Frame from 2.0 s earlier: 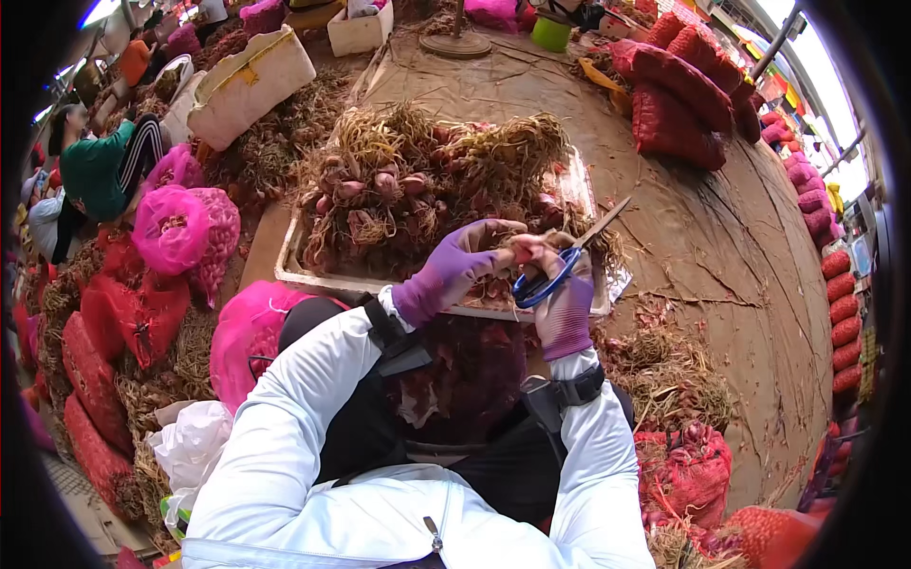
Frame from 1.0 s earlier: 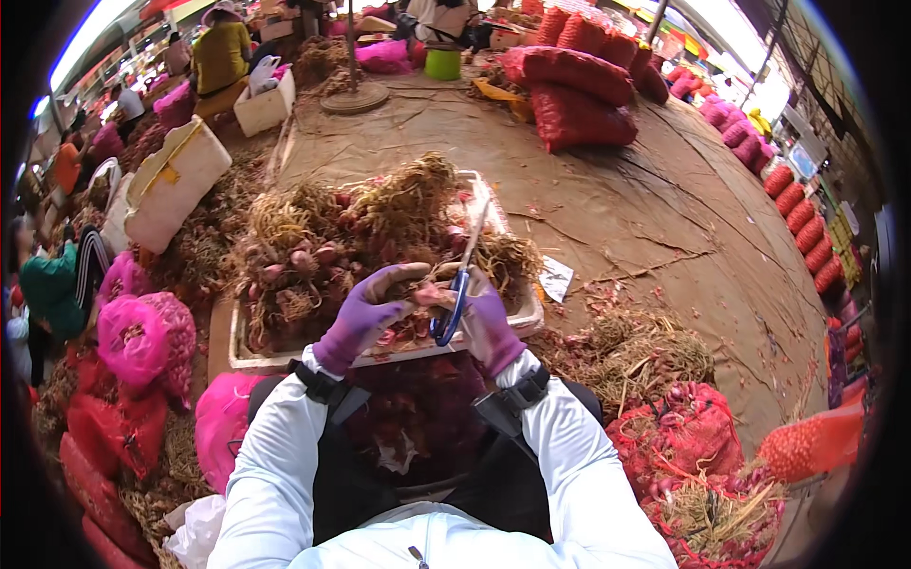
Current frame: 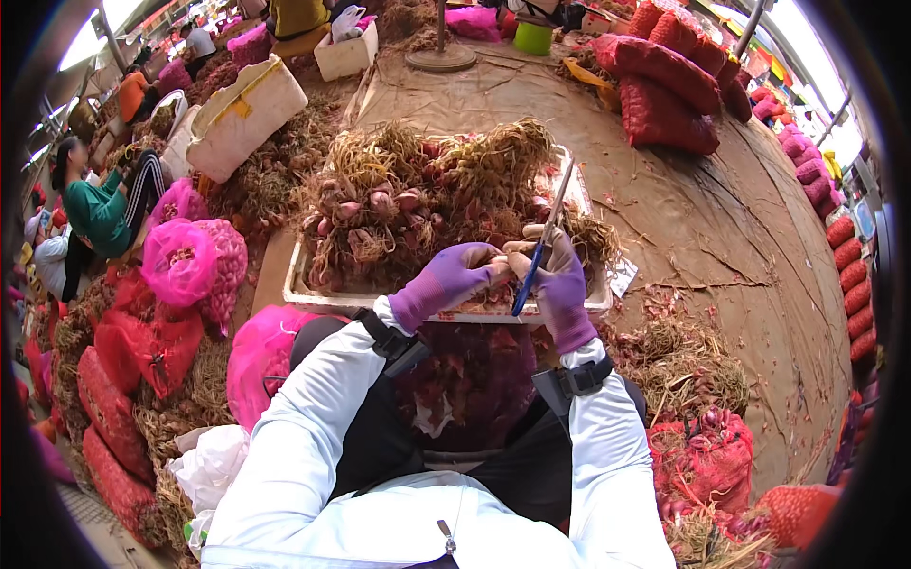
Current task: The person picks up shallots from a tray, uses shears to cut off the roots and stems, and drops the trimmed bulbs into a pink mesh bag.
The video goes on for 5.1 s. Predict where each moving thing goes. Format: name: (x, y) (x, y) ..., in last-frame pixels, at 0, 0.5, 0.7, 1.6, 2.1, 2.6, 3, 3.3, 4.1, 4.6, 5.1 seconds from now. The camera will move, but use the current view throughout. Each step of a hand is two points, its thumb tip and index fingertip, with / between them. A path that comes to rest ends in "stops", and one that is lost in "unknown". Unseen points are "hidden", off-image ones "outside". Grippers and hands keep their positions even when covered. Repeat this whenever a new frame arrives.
blue-handled shears: (542, 242) (553, 246) (546, 245) (537, 246) (500, 277) (506, 276) (509, 279) (506, 280) (522, 266) (544, 249) (559, 241)
reddish shallot cluster: (501, 265) (505, 262) (500, 260) (491, 225) (476, 222) (480, 229) (474, 235) (472, 238) (483, 230) (499, 261) (483, 245)
left hand: (505, 263)/(507, 268) (511, 278)/(511, 251) (497, 247)/(504, 248) (486, 231)/(503, 225) (470, 236)/(473, 216) (480, 242)/(483, 234) (476, 233)/(480, 247) (470, 237)/(479, 244) (481, 245)/(487, 210) (497, 284)/(519, 253) (485, 257)/(501, 231)
right hand: (516, 254)/(527, 231) (525, 255)/(539, 231) (518, 258)/(535, 232) (514, 259)/(525, 240) (476, 295)/(504, 260) (482, 287)/(510, 263) (481, 295)/(499, 264) (485, 295)/(503, 261) (489, 281)/(517, 254) (522, 258)/(534, 235) (534, 241)/(544, 230)

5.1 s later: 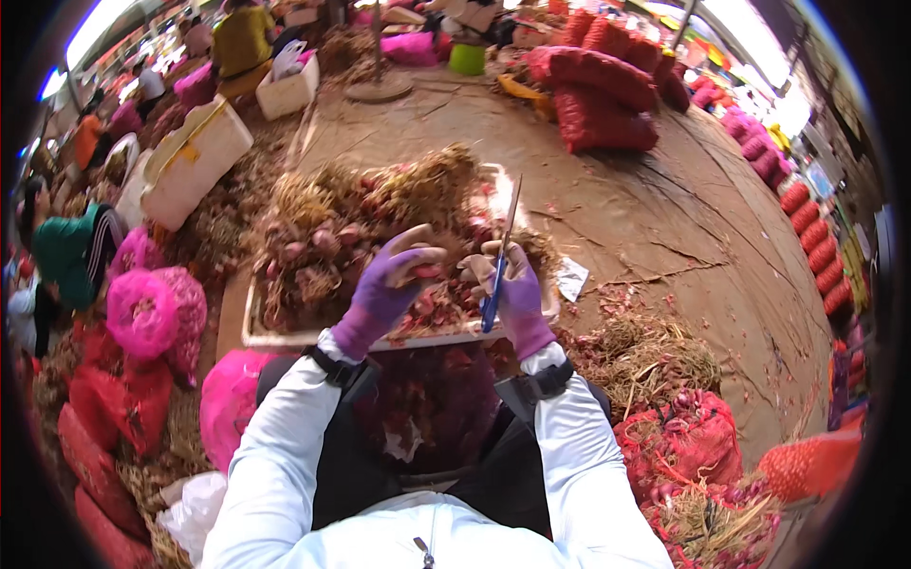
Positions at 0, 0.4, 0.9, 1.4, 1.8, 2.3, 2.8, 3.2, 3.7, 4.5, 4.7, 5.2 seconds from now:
blue-handled shears: (501, 257) (478, 272) (478, 274) (469, 286) (466, 279) (454, 285) (487, 273) (483, 272) (483, 267) (484, 268) (484, 272) (479, 280)
reddish shallot cluster: (426, 270) (440, 284) (449, 276) (444, 283) (442, 281) (432, 279) (454, 276) (449, 278) (450, 279) (448, 285) (457, 286) (456, 290)
left hand: (430, 281)/(441, 255) (452, 297)/(464, 277) (440, 294)/(455, 245) (428, 290)/(444, 253) (430, 276)/(440, 245) (435, 276)/(440, 239) (442, 273)/(449, 243) (438, 269)/(450, 264) (435, 270)/(446, 261) (437, 278)/(446, 238) (416, 266)/(425, 227) (440, 279)/(449, 268)
right hand: (476, 260)/(485, 248) (455, 285)/(453, 262) (455, 294)/(458, 266) (454, 303)/(453, 267) (442, 292)/(453, 263) (452, 301)/(454, 269) (454, 286)/(467, 258) (455, 287)/(470, 253) (458, 278)/(467, 257) (459, 279)/(464, 264) (468, 274)/(465, 263) (467, 275)/(449, 280)

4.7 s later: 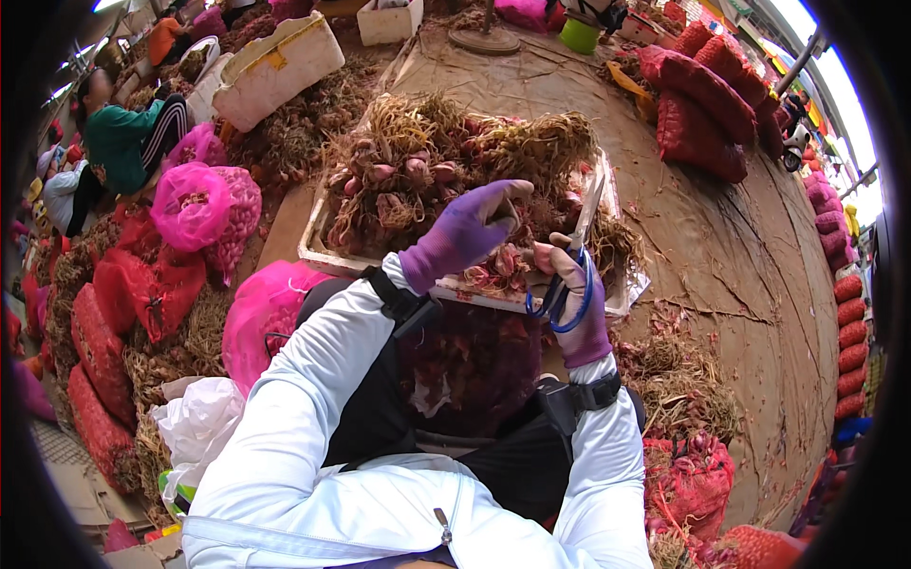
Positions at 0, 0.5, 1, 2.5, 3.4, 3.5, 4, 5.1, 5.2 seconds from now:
blue-handled shears: (575, 252) (566, 258) (568, 253) (557, 258) (546, 261) (565, 255) (565, 249) (583, 255) (582, 256)
reddish shallot cluster: (544, 257) (541, 261) (533, 261) (530, 255) (532, 251) (540, 248) (526, 235) (537, 254) (536, 253)
left hand: (507, 225)/(527, 188) (527, 245)/(540, 237) (516, 226)/(525, 233) (522, 252)/(526, 240) (526, 259)/(536, 244) (534, 252)/(546, 237) (521, 227)/(534, 242) (532, 249)/(543, 236) (530, 247)/(542, 239)
right hand: (560, 249)/(557, 236) (557, 249)/(535, 248) (553, 258)/(549, 241) (534, 258)/(534, 247) (525, 271)/(534, 244) (539, 261)/(552, 236) (544, 252)/(553, 235) (554, 258)/(568, 240) (555, 258)/(567, 241)

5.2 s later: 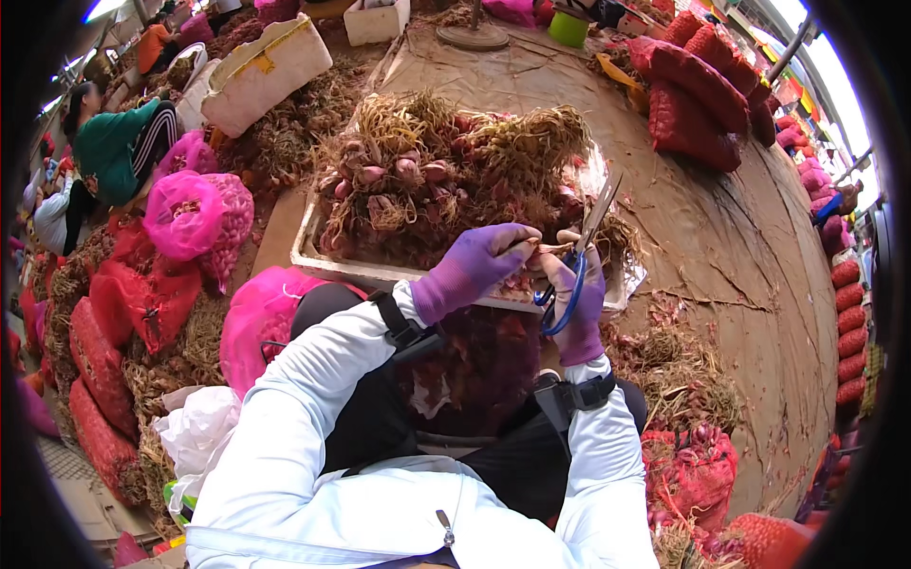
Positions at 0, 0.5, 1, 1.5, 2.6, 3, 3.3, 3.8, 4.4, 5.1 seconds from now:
blue-handled shears: (579, 252) (580, 255) (567, 252) (556, 264) (621, 240) (601, 207) (618, 221) (599, 221) (588, 218) (570, 213)
reddish shallot cluster: (532, 250) (520, 252) (517, 251) (527, 264) (405, 186) hidden hidden hidden hidden hidden
bunch of dry shallot stems: (612, 242) (612, 242) (612, 242) (612, 242) hidden hidden hidden (576, 228) (570, 232) (550, 239)
left hand: (526, 244)/(538, 236) (513, 226)/(528, 227) (520, 244)/(532, 233) (527, 259)/(540, 251) (392, 169)/(413, 166) (267, 356)/(265, 356) (259, 271)/(252, 270) (565, 223)/(566, 202) (569, 233)/(550, 215) (555, 213)/(552, 213)
right hand: (552, 255)/(564, 237) (555, 259)/(562, 238) (538, 262)/(555, 236) (535, 273)/(544, 241) (603, 236)/(609, 222) (585, 213)/(603, 194) (600, 219)/(616, 203) (593, 239)/(609, 213) (578, 228)/(598, 221) (567, 229)/(585, 208)

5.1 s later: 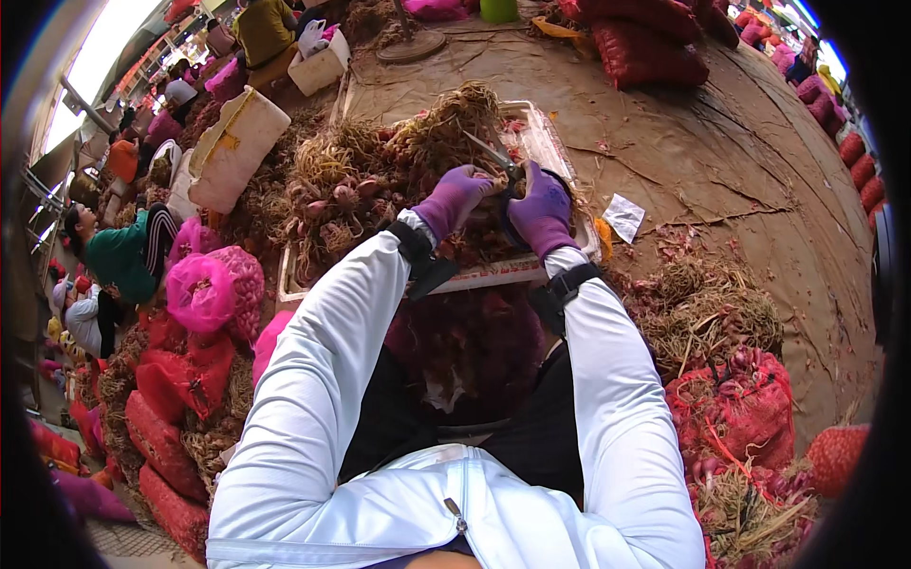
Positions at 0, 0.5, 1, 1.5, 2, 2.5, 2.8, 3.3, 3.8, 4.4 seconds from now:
blue-handled shears: (514, 176) (549, 169) (499, 240) (513, 222) (482, 202) (483, 199) (485, 203) (492, 198) (484, 199) (522, 192)
shallot with loose papery skin: (492, 182) (477, 165) (471, 166) (443, 177) (455, 209) (454, 201) (447, 210) (452, 205) (452, 214) (462, 211)
bunch of dry shallot stems: (501, 208) (513, 203) (536, 204) (548, 202) stops
left hand: (498, 181)/(497, 183) (490, 164)/(484, 169) (480, 158)/(477, 165) (444, 173)/(453, 174) (446, 212)/(454, 199) (437, 206)/(447, 194) (439, 208)/(450, 206) (447, 208)/(463, 199) (447, 212)/(465, 215) (449, 218)/(461, 197)
right hand: (516, 193)/(528, 166) (525, 174)/(541, 164) (506, 217)/(480, 251) (510, 191)/(492, 218) (461, 225)/(465, 193) (460, 219)/(465, 187) (463, 222)/(472, 186) (470, 220)/(475, 181) (468, 222)/(467, 182) (493, 205)/(506, 184)

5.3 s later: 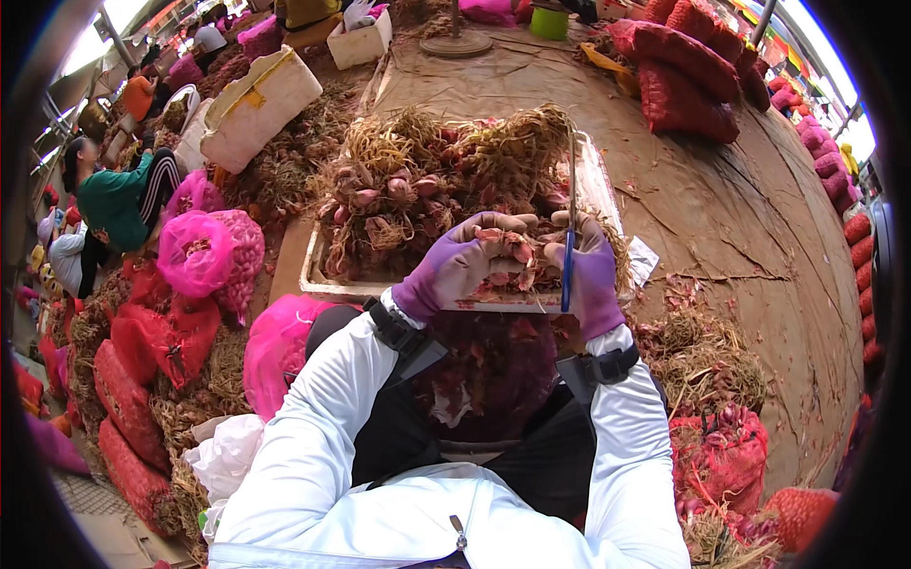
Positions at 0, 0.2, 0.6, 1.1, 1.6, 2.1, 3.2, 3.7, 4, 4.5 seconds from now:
blue-handled shears: (571, 228) (559, 233) (555, 236) (567, 235) (567, 235) (567, 234) (558, 241) (540, 250) (546, 246) (558, 241)
shallot with loose papery skin: (505, 242) (495, 232) (513, 240) (531, 242) (526, 239) (518, 253) (512, 233) (515, 248) (503, 243) (518, 247)
left hand: (491, 235)/(522, 220) (477, 228)/(509, 210) (507, 235)/(522, 223) (520, 270)/(525, 247) (498, 236)/(510, 229) (494, 228)/(517, 225) (502, 241)/(508, 216) (506, 246)/(503, 242) (490, 223)/(496, 236) (507, 252)/(515, 221)
right hand: (545, 244)/(553, 219) (527, 250)/(544, 216) (527, 248)/(547, 216) (539, 250)/(553, 222) (540, 249)/(557, 216) (541, 252)/(544, 223) (523, 251)/(538, 228) (519, 271)/(529, 234) (521, 269)/(532, 228) (531, 260)/(543, 229)

